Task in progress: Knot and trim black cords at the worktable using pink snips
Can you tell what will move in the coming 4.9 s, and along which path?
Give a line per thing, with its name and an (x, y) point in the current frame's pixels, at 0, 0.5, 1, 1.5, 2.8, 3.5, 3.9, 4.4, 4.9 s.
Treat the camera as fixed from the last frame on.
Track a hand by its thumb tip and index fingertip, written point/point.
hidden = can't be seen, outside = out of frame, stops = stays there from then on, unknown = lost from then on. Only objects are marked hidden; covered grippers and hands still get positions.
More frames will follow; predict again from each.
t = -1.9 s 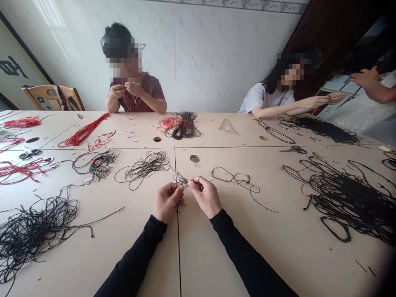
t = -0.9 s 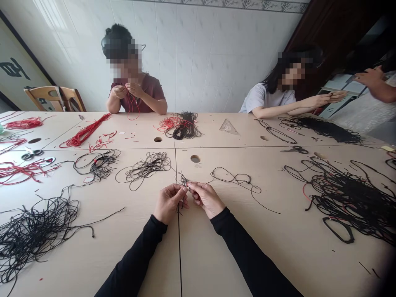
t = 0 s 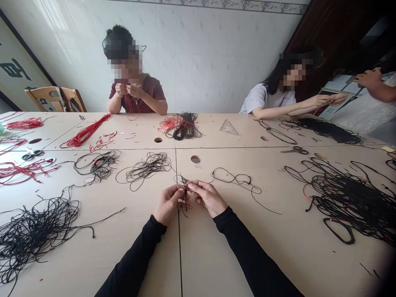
black knotted cord: (184, 191) (184, 189) (183, 189) (181, 186) stops
left hand: (187, 187)/(189, 193) (186, 187)/(178, 187) (186, 186)/(183, 187) (180, 182)/(177, 184) (172, 177)/(170, 181) (184, 185)/(182, 189) (182, 184)/(180, 187) (187, 187)/(184, 190) (184, 185)/(183, 187)

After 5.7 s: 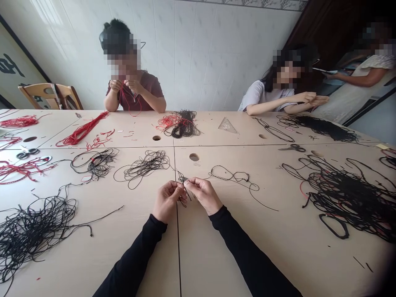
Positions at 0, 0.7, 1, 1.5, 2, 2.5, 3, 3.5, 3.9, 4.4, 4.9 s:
black knotted cord: (183, 184) (182, 186) (180, 186) (170, 183) (159, 182) (145, 178) (160, 178) (169, 180) (167, 181) (172, 181) (171, 183)
pink snips: hidden hidden hidden (188, 183) (214, 200) (220, 203) (248, 216) stops
left hand: (186, 185)/(183, 189) (183, 183)/(181, 186) (179, 180)/(178, 184) (170, 176)/(169, 181) (159, 173)/(158, 179) (138, 170)/(139, 176) (162, 173)/(161, 177) (168, 175)/(168, 180) (167, 175)/(169, 180) (175, 180)/(174, 185) (171, 177)/(173, 183)
right hand: (185, 182)/(185, 188) (184, 183)/(185, 190) (183, 183)/(182, 188) (187, 185)/(187, 188) (207, 185)/(208, 184) (222, 205)/(226, 209) (252, 215)/(255, 218) (174, 179)/(171, 173) (175, 177)/(174, 183) (174, 175)/(174, 181) (177, 179)/(176, 184)

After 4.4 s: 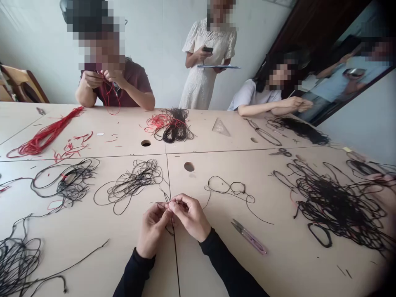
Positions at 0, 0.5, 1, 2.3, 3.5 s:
black knotted cord: (168, 208) (168, 211) (166, 212) (172, 209) (176, 216)
left hand: (172, 207)/(171, 210) (167, 203)/(169, 207) (166, 202)/(166, 207) (173, 205)/(170, 211) (182, 214)/(182, 217)
right hand: (172, 203)/(171, 208) (175, 207)/(174, 211) (181, 209)/(180, 214) (190, 209)/(191, 215) (184, 203)/(178, 203)

